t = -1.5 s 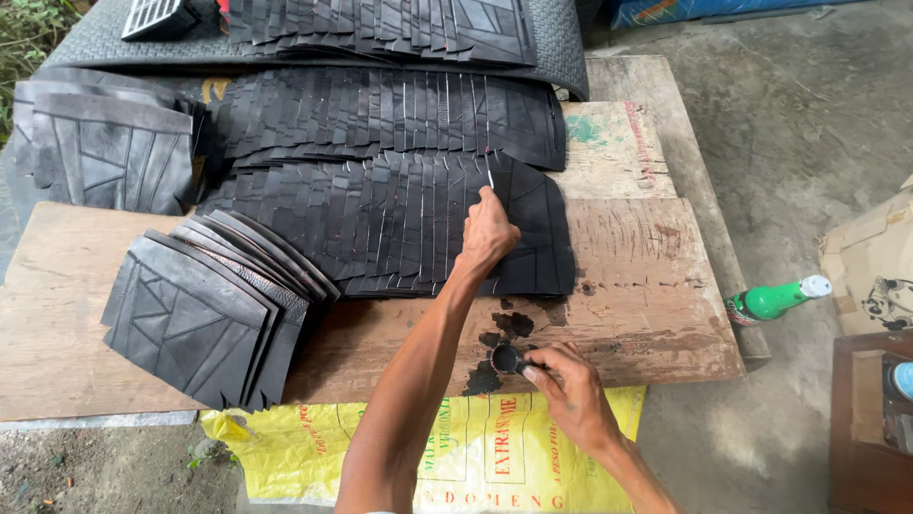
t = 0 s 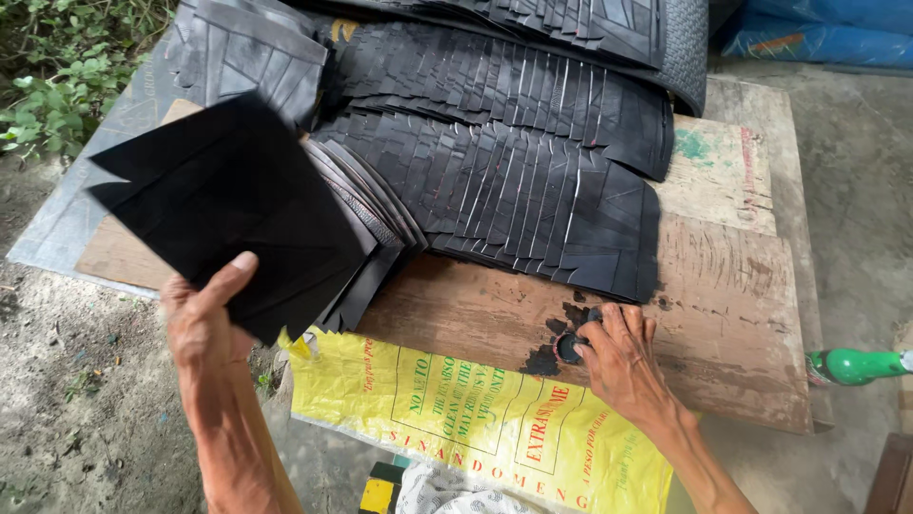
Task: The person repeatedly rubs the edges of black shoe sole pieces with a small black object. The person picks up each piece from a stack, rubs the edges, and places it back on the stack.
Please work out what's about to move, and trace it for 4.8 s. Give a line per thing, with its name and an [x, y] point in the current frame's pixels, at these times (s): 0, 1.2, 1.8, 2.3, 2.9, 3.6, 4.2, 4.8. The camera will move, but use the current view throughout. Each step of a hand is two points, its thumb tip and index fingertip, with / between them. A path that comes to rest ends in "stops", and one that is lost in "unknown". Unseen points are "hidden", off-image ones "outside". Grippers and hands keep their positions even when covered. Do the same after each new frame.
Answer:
black patchwork leather piece: [228, 211] [533, 263] [533, 258] [541, 289] [544, 298] [535, 343] [536, 354] [539, 350]
small black applicator rag: [578, 340] [582, 350] [584, 339] [583, 327] [584, 325] [625, 286] [618, 282] [634, 290]
left hand: [254, 263]/[239, 244] [528, 288]/[530, 267] [527, 281]/[531, 262] [537, 319]/[547, 295] [535, 334]/[547, 311] [523, 366]/[545, 336] [524, 379]/[547, 346] [522, 373]/[542, 340]
right hand: [581, 351]/[584, 338] [580, 355]/[578, 354] [587, 352]/[581, 351] [588, 331]/[585, 333] [588, 339]/[592, 335] [632, 295]/[622, 284] [622, 287]/[612, 290] [636, 298]/[632, 293]

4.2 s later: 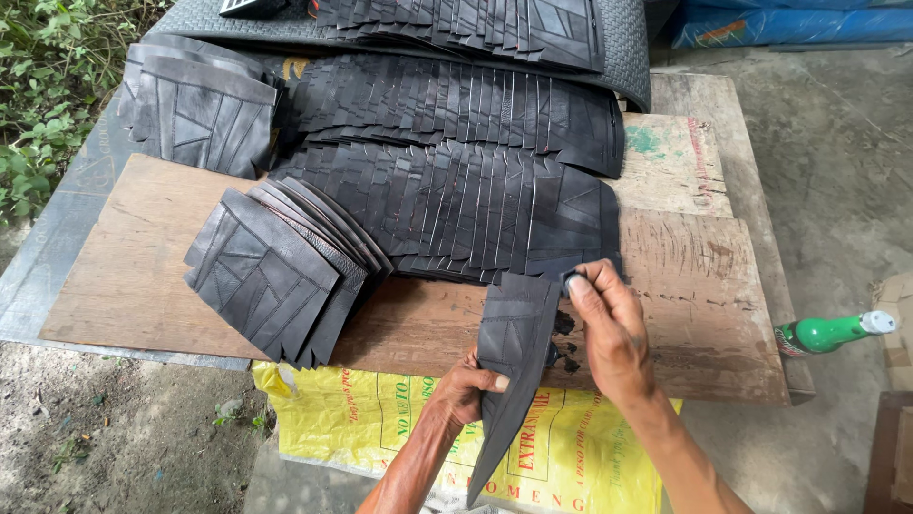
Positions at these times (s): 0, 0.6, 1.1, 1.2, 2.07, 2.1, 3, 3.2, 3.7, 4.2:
black patchwork leather piece: [512, 360] [515, 355] [472, 338] [470, 338] [499, 337] [497, 337] [505, 357] [505, 357] [503, 366] [506, 367]
small black applicator rag: [569, 280] [584, 285] [548, 346] [545, 347] [543, 342] [539, 347] [565, 305] [564, 309] [590, 296] [578, 291]
left hand: [501, 385]/[521, 350] [499, 379]/[516, 345] [466, 360]/[473, 326] [466, 360]/[472, 326] [489, 362]/[502, 332] [488, 362]/[502, 332] [490, 377]/[508, 342] [489, 378]/[505, 342] [484, 386]/[503, 349] [489, 386]/[504, 349]
right hand: [573, 284]/[566, 288] [587, 292]/[583, 289] [560, 346]/[552, 346] [560, 346]/[552, 346] [545, 349]/[543, 351] [541, 354]/[542, 355] [564, 323]/[566, 322] [565, 323]/[566, 319] [592, 304]/[589, 300] [579, 303]/[577, 303]

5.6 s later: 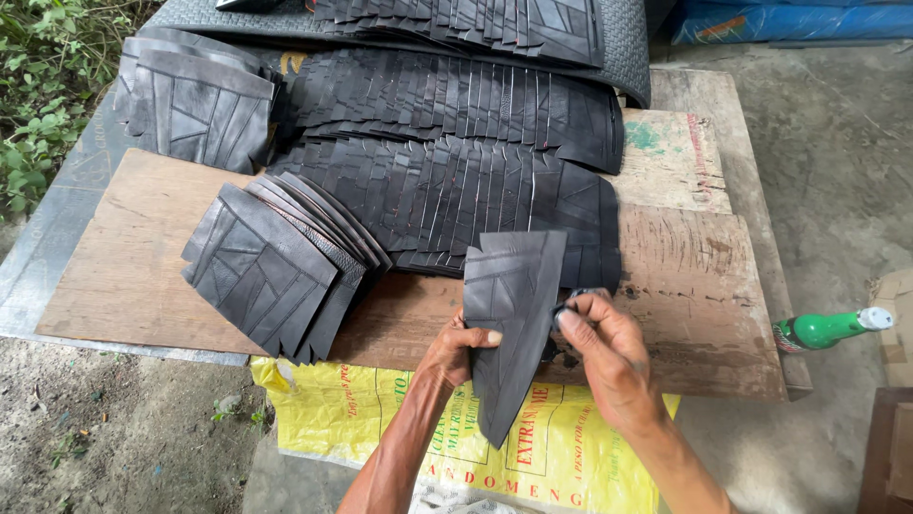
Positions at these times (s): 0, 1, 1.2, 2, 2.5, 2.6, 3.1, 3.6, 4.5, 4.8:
black patchwork leather piece: [509, 321] [494, 272] [492, 256] [597, 220] [588, 228] stops
black patchwork leather piece with red backing: [258, 270] [258, 270] [258, 270] [258, 270] [258, 270] [258, 270] [268, 264] [261, 269] [504, 286] [501, 283]
small black applicator rag: [561, 314] [547, 351] [546, 365] [559, 348] [573, 342] [576, 342] [543, 342] [549, 340] [567, 314] [548, 345]
left hand: [495, 341]/[506, 308] [483, 295]/[488, 278] [479, 278]/[481, 262] [583, 217]/[561, 195] [505, 231]/[490, 198] [415, 259]/[403, 241] [277, 287]/[214, 302] [254, 286]/[215, 286] [489, 313]/[492, 287] [489, 310]/[492, 284]
right hand: [566, 322]/[560, 318] [549, 356]/[543, 356] [553, 364]/[555, 367] [568, 361]/[565, 347] [575, 347]/[577, 338] [579, 346]/[583, 336] [548, 346]/[546, 335] [553, 346]/[553, 333] [574, 324]/[571, 318] [553, 347]/[553, 348]

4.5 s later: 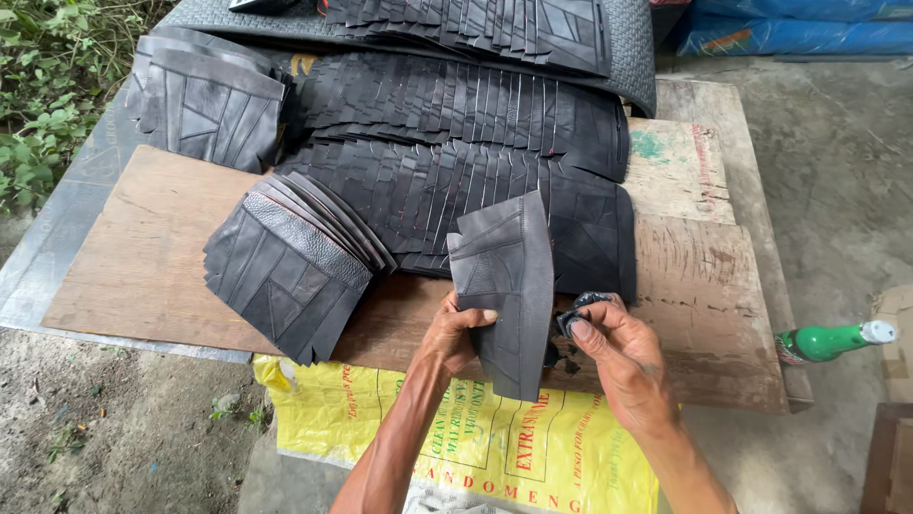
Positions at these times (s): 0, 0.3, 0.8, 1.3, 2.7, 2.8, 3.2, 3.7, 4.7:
black patchwork leather piece with red backing: [506, 293] [504, 289] [503, 284] [499, 279] [515, 327] [512, 325] [476, 339] [456, 353] [503, 365]
small black applicator rag: [569, 321] [550, 353] [542, 358] [541, 372] [570, 304] [558, 330] [572, 327] [547, 351] [581, 297]
left hand: [490, 319]/[493, 292] [490, 316]/[493, 289] [489, 312]/[491, 285] [487, 309]/[489, 282] [495, 356]/[512, 319] [493, 352]/[508, 317] [471, 356]/[494, 326] [459, 337]/[496, 317] [475, 379]/[494, 338]
right hand: [577, 332]/[574, 326] [555, 354]/[555, 356] [548, 365]/[547, 364] [550, 381]/[553, 377] [573, 314]/[572, 318] [561, 333]/[565, 335] [570, 338]/[573, 328] [562, 360]/[553, 349] [589, 305]/[583, 297]

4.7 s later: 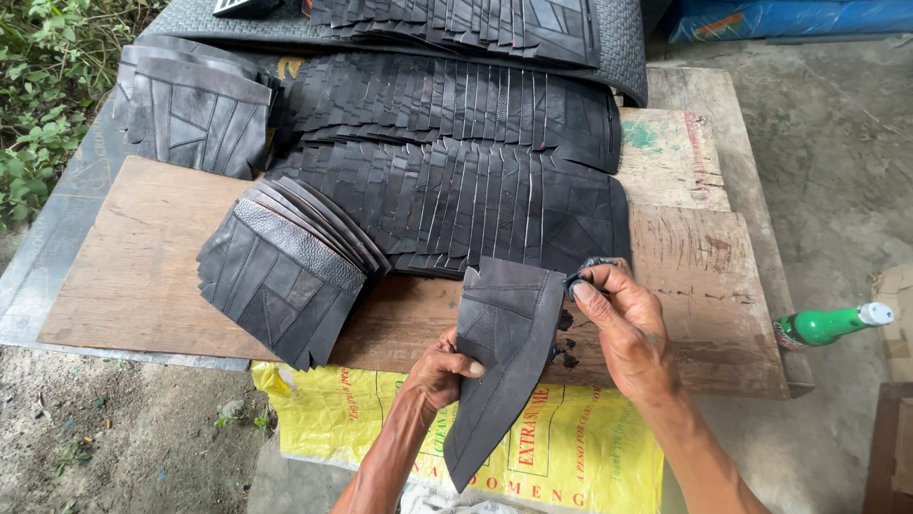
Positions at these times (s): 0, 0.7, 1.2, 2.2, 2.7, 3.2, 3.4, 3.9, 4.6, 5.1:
black patchwork leather piece with red backing: [501, 357] [504, 355] [498, 341] [468, 334] [482, 333] [493, 342] [496, 348] [494, 346] [498, 360] [499, 366]
small black applicator rag: [575, 286] [574, 281] [547, 324] [540, 343] [565, 326] [549, 332] [566, 299] [559, 309] [575, 287] [580, 285]
left hand: [474, 372]/[492, 331] [476, 376]/[503, 333] [476, 367]/[499, 330] [448, 350]/[459, 313] [464, 348]/[469, 312] [472, 356]/[480, 320] [473, 359]/[482, 323] [472, 360]/[481, 325] [474, 370]/[488, 333] [473, 371]/[489, 333]
right hand: [583, 293]/[577, 286] [581, 292]/[576, 287] [552, 326]/[553, 331] [554, 340]/[546, 342] [563, 332]/[564, 329] [551, 338]/[556, 335] [565, 311]/[570, 310] [562, 318]/[569, 315] [576, 295]/[582, 297] [584, 292]/[579, 288]

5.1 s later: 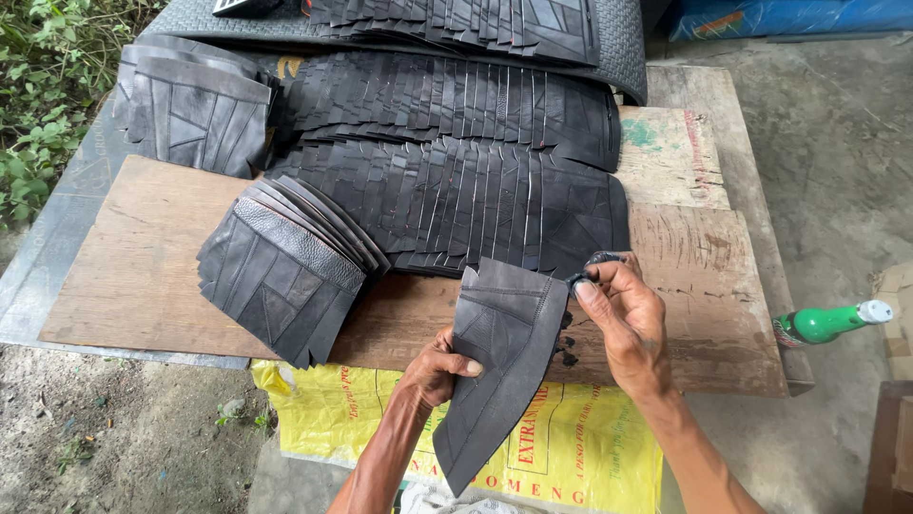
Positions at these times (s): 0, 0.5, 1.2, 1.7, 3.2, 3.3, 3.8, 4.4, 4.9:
black patchwork leather piece with red backing: [499, 363] [496, 337] [494, 274] [532, 201] [583, 222] stops
black patchwork leather piece with pebbled band: [278, 281] [278, 281] [278, 281] [278, 281] [283, 268] [286, 269] [281, 280] [260, 275] [307, 278]
small black applicator rag: [581, 281] [557, 319] [537, 333] [572, 339] [499, 331] [499, 337] [553, 354] [548, 336] [540, 337]
left hand: [473, 368]/[489, 330] [472, 349]/[481, 314] [486, 301]/[487, 281] [512, 221]/[502, 184] [282, 302]/[202, 260] [282, 302]/[205, 256] [267, 315]/[187, 284] [239, 302]/[213, 294] [310, 304]/[300, 285]
right hand: [584, 288]/[580, 284] [561, 322]/[560, 319] [538, 344]/[540, 345] [570, 346]/[572, 348] [497, 339]/[496, 329] [499, 338]/[498, 330] [536, 367]/[543, 363] [550, 340]/[552, 328] [544, 344]/[546, 334]

